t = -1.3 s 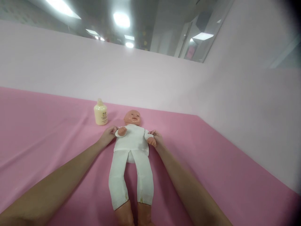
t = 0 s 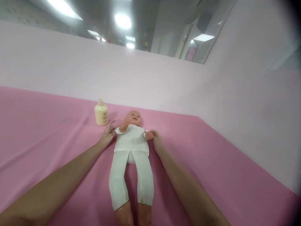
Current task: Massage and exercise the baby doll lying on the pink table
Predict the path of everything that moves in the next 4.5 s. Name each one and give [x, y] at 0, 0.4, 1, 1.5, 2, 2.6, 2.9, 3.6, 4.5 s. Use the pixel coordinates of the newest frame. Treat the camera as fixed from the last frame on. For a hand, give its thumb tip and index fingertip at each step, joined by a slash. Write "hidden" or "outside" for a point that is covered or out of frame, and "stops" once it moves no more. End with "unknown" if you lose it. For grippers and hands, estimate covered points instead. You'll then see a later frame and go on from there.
left hand: [118, 130]/[115, 120] [118, 128]/[119, 123] [118, 132]/[119, 127] [118, 128]/[117, 123] [120, 131]/[120, 126] [119, 129]/[117, 121] [119, 129]/[118, 121] [120, 132]/[120, 123] [120, 130]/[117, 123]
right hand: [149, 134]/[150, 132] [149, 132]/[150, 126] [150, 135]/[150, 131] [150, 132]/[150, 126] [150, 133]/[151, 128] [150, 133]/[151, 131] [150, 132]/[152, 127] [150, 135]/[151, 134] unknown

